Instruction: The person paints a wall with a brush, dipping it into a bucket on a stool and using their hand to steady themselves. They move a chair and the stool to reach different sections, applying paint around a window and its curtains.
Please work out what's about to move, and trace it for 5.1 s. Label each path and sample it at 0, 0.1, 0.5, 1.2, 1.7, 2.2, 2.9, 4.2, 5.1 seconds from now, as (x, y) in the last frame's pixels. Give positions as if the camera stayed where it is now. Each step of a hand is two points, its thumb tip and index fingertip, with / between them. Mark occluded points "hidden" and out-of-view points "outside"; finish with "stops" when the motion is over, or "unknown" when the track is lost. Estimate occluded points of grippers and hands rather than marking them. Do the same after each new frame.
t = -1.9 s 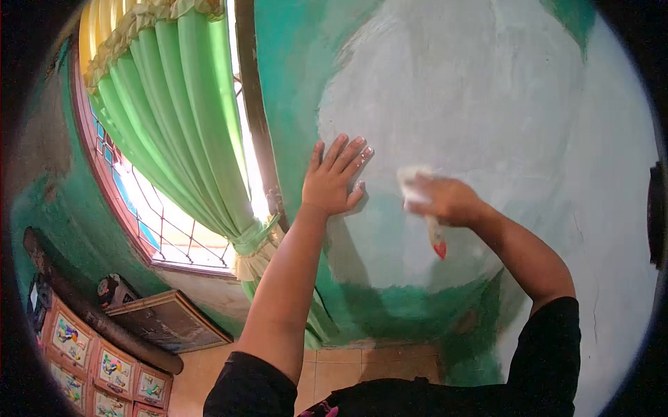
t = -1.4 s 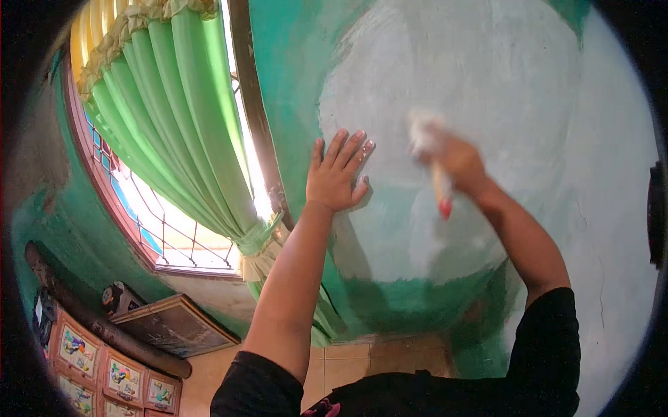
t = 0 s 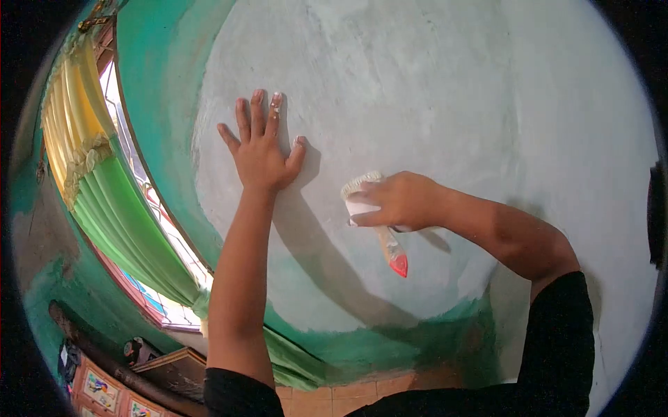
paintbrush with red-tipped handle: (376, 219) (376, 194) (380, 130) (343, 167) (352, 60) (348, 47) (351, 49) (413, 84) (500, 224)
left hand: (298, 140)/(278, 96) (297, 135)/(279, 88) (289, 129)/(268, 81) (279, 152)/(260, 112) (277, 167)/(261, 127) (279, 175)/(264, 135) (281, 188)/(267, 147) (286, 189)/(272, 148) (337, 163)/(312, 113)
right hand: (381, 212)/(357, 215) (385, 196)/(356, 194) (381, 122)/(358, 110) (352, 162)/(325, 158) (340, 70)/(328, 55) (337, 66)/(327, 54) (337, 66)/(330, 53) (397, 91)/(391, 74) (489, 221)/(502, 208)

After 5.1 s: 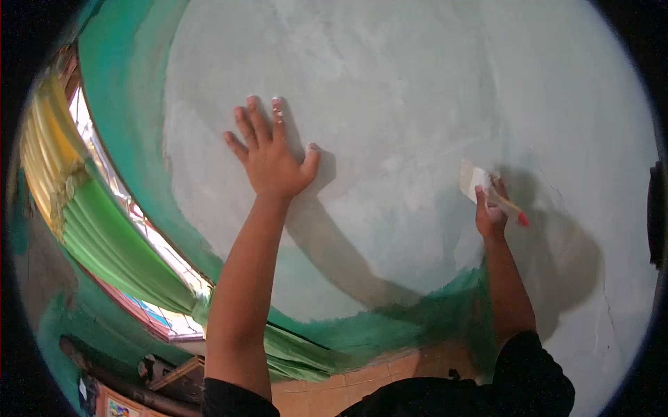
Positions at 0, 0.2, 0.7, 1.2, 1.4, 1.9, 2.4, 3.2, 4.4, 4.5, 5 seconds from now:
paintbrush with red-tipped handle: (488, 191) (510, 161) (499, 198) (496, 165) (497, 203) (481, 215) (460, 225) (422, 241) (367, 266) (374, 245) (335, 255)
left hand: (308, 147)/(276, 100) (333, 141)/(301, 92) (387, 138)/(367, 89) (392, 138)/(371, 90) (403, 145)/(388, 98) (403, 146)/(394, 102) (392, 162)/(393, 122) (334, 225)/(345, 198) (268, 242)/(257, 210) (268, 242)/(257, 211) (272, 247)/(261, 215)
right hand: (476, 189)/(489, 174) (497, 149)/(510, 141) (492, 184)/(495, 182) (494, 161)/(492, 158) (498, 193)/(494, 188) (480, 208)/(476, 206) (460, 219)/(460, 213) (411, 232)/(414, 225) (357, 262)/(360, 261) (353, 239)/(359, 238) (327, 246)/(324, 234)

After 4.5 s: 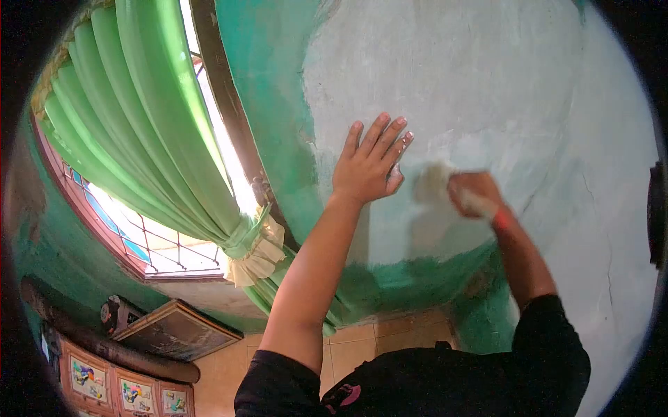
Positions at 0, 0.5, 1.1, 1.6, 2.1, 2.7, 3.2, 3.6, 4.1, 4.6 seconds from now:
paintbrush with red-tipped handle: (468, 197) (451, 195) (434, 182) (377, 168) (414, 68) (411, 37) (390, 28) (338, 192) (350, 133) (422, 80)
left hand: (392, 168)/(409, 137) (392, 175)/(408, 141) (370, 195)/(383, 159) (353, 210)/(360, 176) (353, 212)/(359, 179) (352, 211)/(359, 182) stops
right hand: (452, 189)/(452, 190) (447, 187)/(447, 176) (427, 178)/(426, 164) (385, 162)/(374, 144) (389, 70)/(388, 54) (389, 45)/(382, 27) (359, 50)/(361, 37) (345, 180)/(319, 174) (361, 127)/(340, 113) (392, 86)/(392, 72)

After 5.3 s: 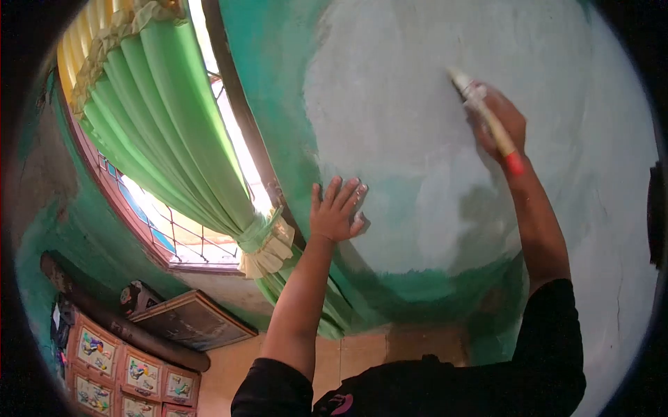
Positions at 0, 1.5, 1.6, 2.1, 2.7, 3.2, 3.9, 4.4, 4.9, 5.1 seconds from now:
paintbrush with red-tipped handle: (484, 117) (503, 195) (513, 192) (532, 225) (531, 226) (543, 201) (528, 210) (543, 134) (515, 104) (511, 78)
left hand: (359, 214)/(362, 187) (455, 133)/(456, 94) (457, 141)/(459, 103) (467, 156)/(468, 116) (491, 160)/(493, 124) (491, 163)/(494, 128) (481, 168)/(493, 135) (448, 127)/(458, 87) (439, 138)/(445, 100) (439, 139)/(441, 99)
right hand: (469, 112)/(471, 100) (499, 180)/(501, 170) (504, 181)/(507, 171) (531, 214)/(538, 215) (528, 225)/(536, 218) (544, 199)/(541, 199) (523, 204)/(526, 202) (531, 133)/(533, 112) (513, 109)/(506, 93) (508, 80)/(504, 61)

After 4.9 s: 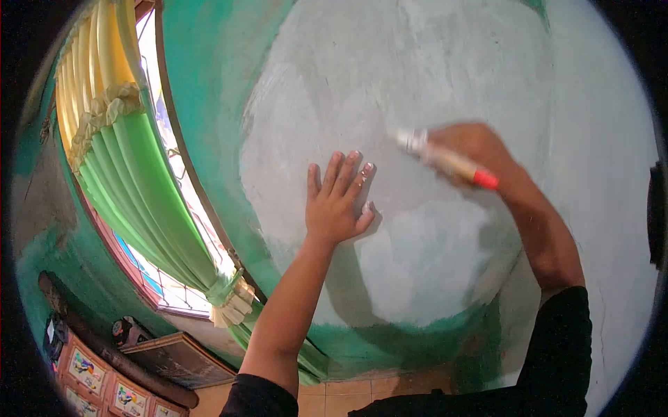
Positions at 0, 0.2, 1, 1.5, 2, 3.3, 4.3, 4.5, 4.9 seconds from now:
paintbrush with red-tipped handle: (440, 157) (431, 129) (396, 218) (434, 120) (504, 59) (561, 150) (551, 212) (558, 178) (532, 223)
left hand: (366, 205)/(367, 166) (366, 206)/(362, 166) (351, 209)/(335, 168) (351, 210)/(334, 169) (390, 182)/(380, 132) (447, 173)/(450, 126) (471, 183)/(475, 140) (470, 181)/(475, 140) (464, 199)/(479, 165)
right hand: (439, 164)/(429, 147) (430, 133)/(419, 112) (405, 204)/(385, 193) (440, 120)/(433, 104) (482, 67)/(493, 56) (549, 148)/(557, 143) (546, 196)/(554, 190) (551, 166)/(553, 161) (530, 207)/(529, 205)

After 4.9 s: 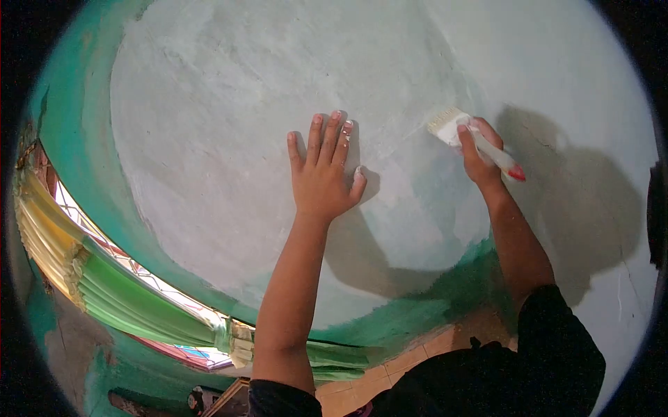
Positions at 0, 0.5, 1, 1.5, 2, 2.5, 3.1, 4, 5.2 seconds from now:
paintbrush with red-tipped handle: (474, 141) (421, 167) (309, 155) (255, 92) (282, 146) (330, 207) (323, 238) (190, 127) (214, 173)
left hand: (354, 169)/(345, 122) (283, 202)/(273, 161) (267, 224)/(250, 189) (267, 227)/(249, 195) (264, 227)/(246, 197) (265, 227)/(246, 197) (264, 226)/(242, 196) (232, 251)/(207, 225) (230, 254)/(203, 233)
right hand: (460, 123)/(460, 120) (403, 161)/(407, 152) (302, 152)/(286, 125) (248, 113)/(233, 104) (283, 163)/(265, 154) (329, 194)/(302, 191) (324, 228)/(302, 228) (204, 156)/(184, 154) (219, 182)/(201, 180)

